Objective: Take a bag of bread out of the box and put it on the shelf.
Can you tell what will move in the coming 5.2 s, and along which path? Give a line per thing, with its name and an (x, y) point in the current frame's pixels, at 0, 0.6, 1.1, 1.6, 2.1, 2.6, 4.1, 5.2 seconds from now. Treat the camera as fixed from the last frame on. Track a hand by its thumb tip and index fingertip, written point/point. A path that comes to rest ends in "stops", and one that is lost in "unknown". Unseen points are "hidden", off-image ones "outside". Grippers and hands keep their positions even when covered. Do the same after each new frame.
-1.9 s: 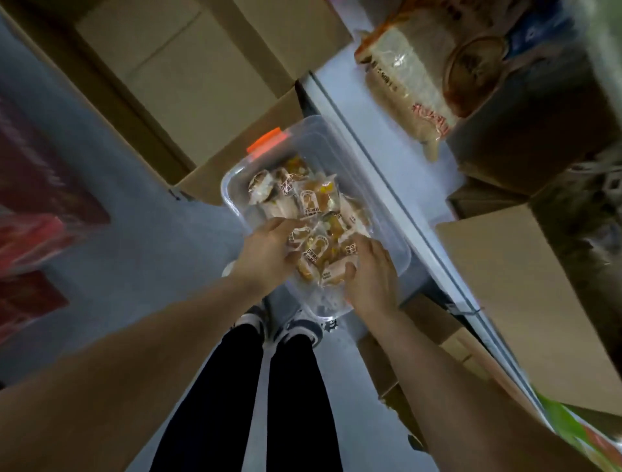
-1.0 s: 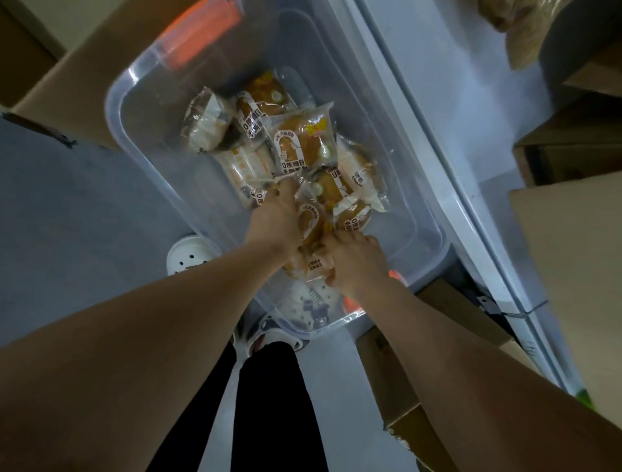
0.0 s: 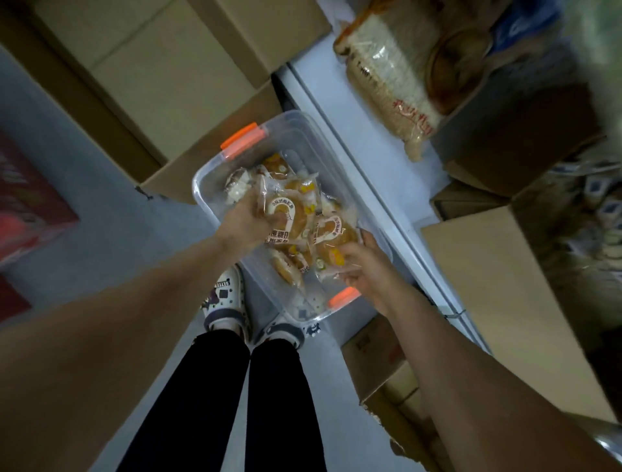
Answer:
small clear-wrapped bread bun: (285, 214) (253, 198) hidden hidden hidden hidden hidden hidden
small clear-wrapped bread bun: (333, 243) (474, 415) hidden hidden hidden hidden hidden hidden
left hand: (284, 215)/(272, 189) (282, 289)/(261, 155) unknown
right hand: (337, 250)/(340, 229) (388, 309)/(401, 249) unknown

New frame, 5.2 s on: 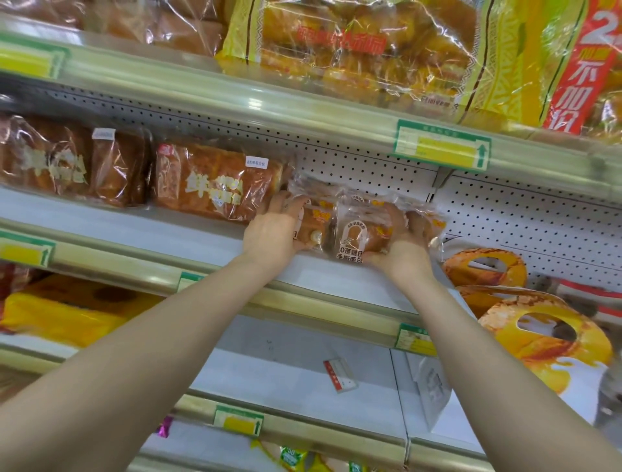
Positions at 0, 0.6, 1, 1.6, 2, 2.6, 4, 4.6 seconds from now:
small clear-wrapped bread bun: (311, 224) (299, 219) stops
small clear-wrapped bread bun: (363, 232) (359, 243) stops
left hand: (305, 245)/(302, 196) (208, 267)/(211, 233) (80, 342)/(89, 312) outside outside outside outside outside
right hand: (366, 256)/(383, 205) (265, 267)/(265, 239) (141, 348)/(129, 323) outside outside outside outside outside

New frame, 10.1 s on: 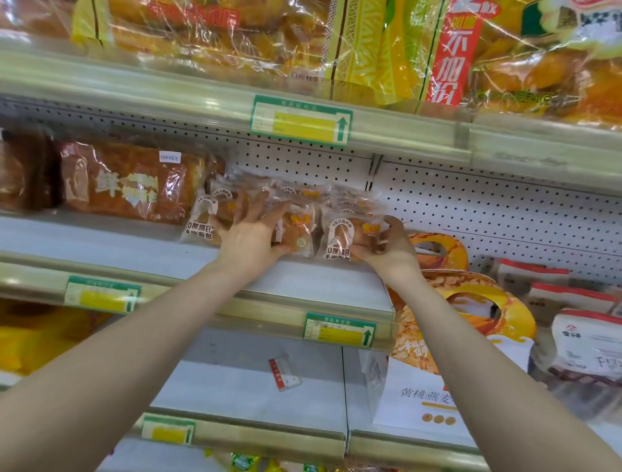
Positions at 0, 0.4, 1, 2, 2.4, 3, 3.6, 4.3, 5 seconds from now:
left hand: (290, 246)/(287, 198) (291, 248)/(293, 204) (221, 252)/(222, 224) outside outside outside outside outside outside
right hand: (350, 246)/(379, 219) (353, 247)/(373, 212) (269, 245)/(295, 213) outside outside outside outside outside outside

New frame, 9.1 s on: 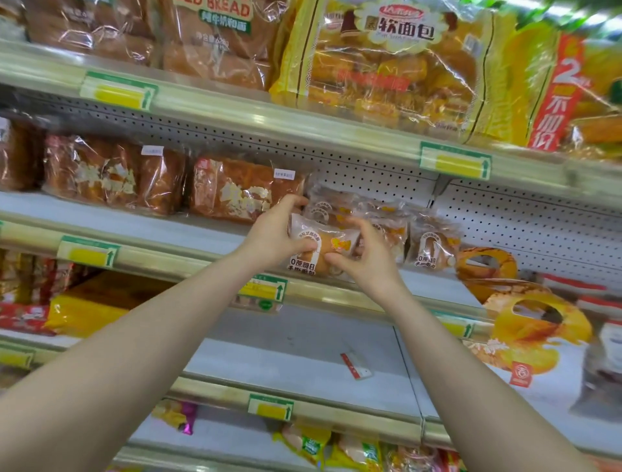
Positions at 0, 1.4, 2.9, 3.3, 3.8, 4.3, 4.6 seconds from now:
left hand: (318, 245)/(305, 202) (306, 260)/(302, 210) outside outside outside outside outside
right hand: (324, 254)/(344, 217) (332, 255)/(351, 213) outside outside outside outside outside

